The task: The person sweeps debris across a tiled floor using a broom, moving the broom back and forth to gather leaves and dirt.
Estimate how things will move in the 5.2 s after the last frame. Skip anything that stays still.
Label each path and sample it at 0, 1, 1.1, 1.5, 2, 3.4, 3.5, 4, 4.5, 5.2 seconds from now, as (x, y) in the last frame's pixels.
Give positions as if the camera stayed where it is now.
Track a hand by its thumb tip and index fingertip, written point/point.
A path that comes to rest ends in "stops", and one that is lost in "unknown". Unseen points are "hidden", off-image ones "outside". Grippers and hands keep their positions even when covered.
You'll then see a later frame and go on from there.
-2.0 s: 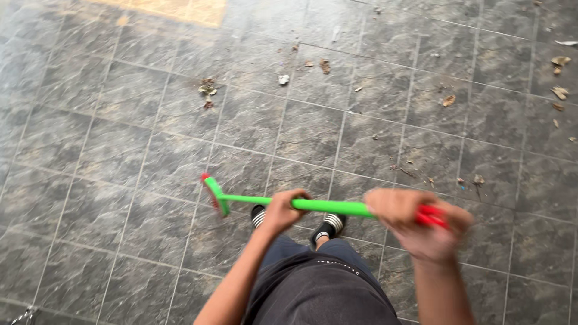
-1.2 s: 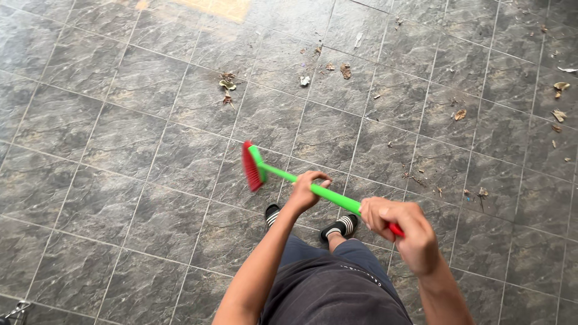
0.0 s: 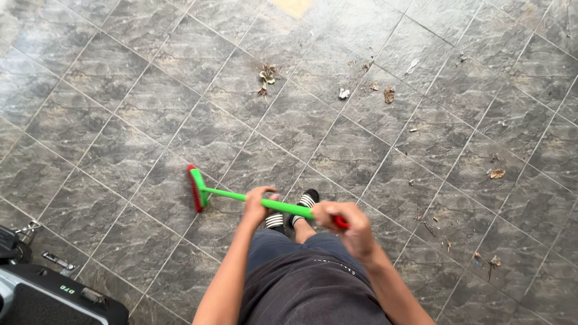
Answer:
green and red broom: (267, 203) (347, 198) (318, 188) (225, 176) (283, 163) (260, 181) (284, 187) (345, 208) (292, 199) (321, 217)
left hand: (278, 196)/(274, 191) (369, 203)/(358, 201) (333, 199)/(332, 192) (244, 176)/(240, 177) (307, 173)/(308, 171) (276, 186)/(276, 183) (300, 194)/(299, 192) (356, 213)/(355, 210) (296, 202)/(298, 197) (332, 221)/(331, 219)
right hand: (335, 202)/(331, 226) (539, 287)/(501, 303) (511, 250)/(469, 263) (285, 164)/(279, 186) (330, 182)/(329, 207) (321, 201)/(309, 222) (339, 221)/(329, 244) (302, 279)/(317, 286) (403, 259)/(368, 268) (397, 282)/(381, 306)

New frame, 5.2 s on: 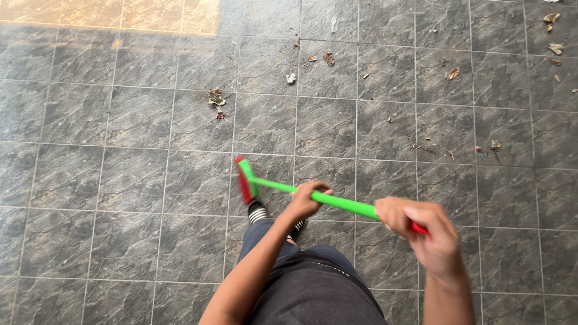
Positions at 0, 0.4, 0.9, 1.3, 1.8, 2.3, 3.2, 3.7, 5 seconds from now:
green and red broom: (318, 196) (339, 185) (252, 204) (172, 239) (205, 195) (155, 202) (178, 165) (165, 151) (80, 144)
left hand: (331, 194)/(329, 193) (355, 182)/(350, 178) (274, 201)/(270, 193) (196, 228)/(192, 228) (246, 178)/(246, 179) (198, 181)/(201, 188) (216, 154)/(218, 153) (200, 138)/(205, 144) (139, 139)/(145, 142)
right hand: (409, 209)/(409, 238) (330, 275)/(346, 268) (379, 164)/(357, 195) (204, 211)/(213, 231) (188, 248)/(214, 240) (178, 162)/(211, 172) (158, 157)/(183, 157) (192, 71)/(218, 100) (49, 74)/(87, 108)

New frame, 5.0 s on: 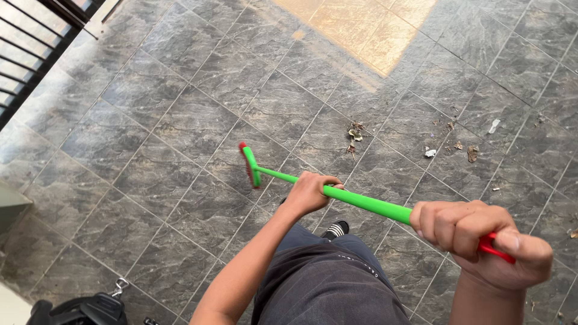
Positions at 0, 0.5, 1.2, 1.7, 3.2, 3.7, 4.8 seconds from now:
green and red broom: (331, 191) (258, 163) (316, 190) (274, 182) (280, 188) (376, 224) (261, 185)
left hand: (343, 186)/(339, 187) (272, 166)/(272, 164) (336, 200)/(331, 200) (285, 186)/(283, 184) (283, 191)/(281, 188) (380, 231)/(380, 232) (264, 188)/(261, 187)
right hand: (508, 236)/(483, 257) (297, 184)/(302, 208) (466, 303)/(424, 316) (342, 204)/(332, 225) (347, 210)/(342, 231) (404, 280)/(406, 304) (329, 199)/(322, 219)

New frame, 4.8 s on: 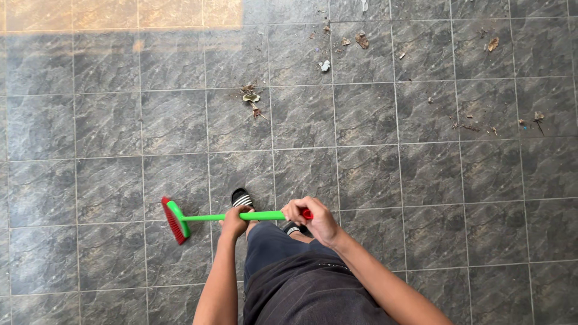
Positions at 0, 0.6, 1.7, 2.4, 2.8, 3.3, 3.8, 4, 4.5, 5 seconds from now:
green and red broom: (245, 216) (397, 187) (253, 207) (265, 163) (272, 145) (248, 159) (324, 136) (340, 125) (294, 124) (257, 122)
clump of dry leaves and twigs: (251, 98) (251, 98) (251, 98) (251, 98) (251, 98) (251, 98) (292, 107) (319, 90) (318, 77) (318, 77)
left hand: (254, 211)/(252, 211) (401, 184)/(400, 184) (255, 205)/(256, 204) (287, 158)/(287, 159) (298, 145)/(297, 148) (264, 162)/(263, 161) (341, 142)/(342, 142) (358, 134)/(359, 137) (309, 140)/(308, 136) (273, 134)/(271, 136)
right hand: (303, 196)/(308, 218) (455, 249)/(461, 269) (331, 180)/(338, 202) (289, 180)/(304, 200) (373, 168)/(366, 190) (310, 146)/(312, 167) (377, 157)/(389, 177) (381, 167)/(393, 183) (450, 102)/(416, 137) (313, 96)/(312, 118)

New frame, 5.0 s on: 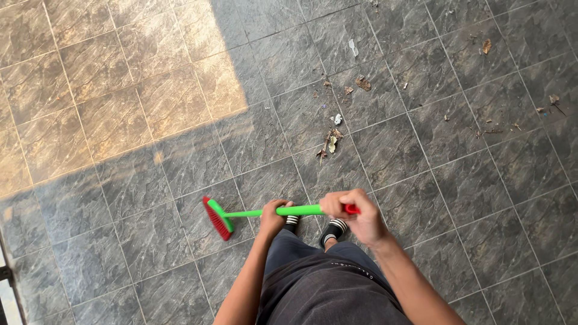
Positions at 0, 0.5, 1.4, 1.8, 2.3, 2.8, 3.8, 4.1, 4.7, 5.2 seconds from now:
green and red broom: (282, 210) (334, 190) (260, 206) (322, 179) (341, 203) (323, 221) (387, 218) (325, 220) (321, 211) (359, 200)
left hand: (292, 204)/(290, 205) (354, 185)/(354, 187) (272, 201)/(271, 201) (339, 174)/(340, 174) (355, 202)/(351, 200) (329, 218)/(330, 217) (392, 220)/(389, 219) (323, 224)/(329, 219) (328, 207)/(333, 207) (371, 203)/(368, 200)
right hand: (346, 193)/(352, 216) (385, 254)/(395, 267) (321, 186)/(325, 209) (359, 226)/(373, 242) (536, 229)/(490, 252) (422, 218)/(422, 243) outside (486, 221)/(467, 249) (408, 235)/(411, 261) (411, 324)/outside

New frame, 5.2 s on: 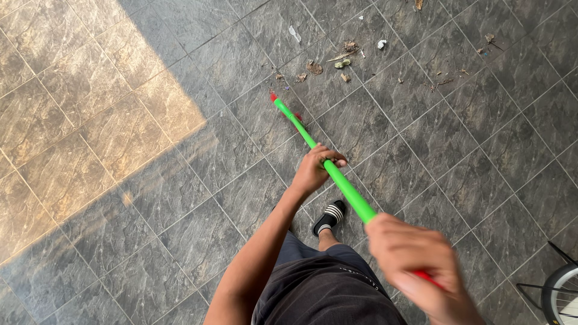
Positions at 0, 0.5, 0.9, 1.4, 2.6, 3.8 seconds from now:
green and red broom: (329, 166) (272, 210) (253, 223) (339, 166) (335, 192) (377, 164)
left hand: (345, 163)/(342, 160) (283, 211)/(281, 204) (265, 212)/(262, 212) (350, 156)/(348, 156) (341, 192)/(341, 193) (372, 174)/(356, 183)
right hand: (394, 282)/(411, 282) (383, 171)/(371, 198) (313, 203)/(327, 224) (359, 263)/(381, 263) (421, 237)/(426, 260) (453, 178)/(456, 196)

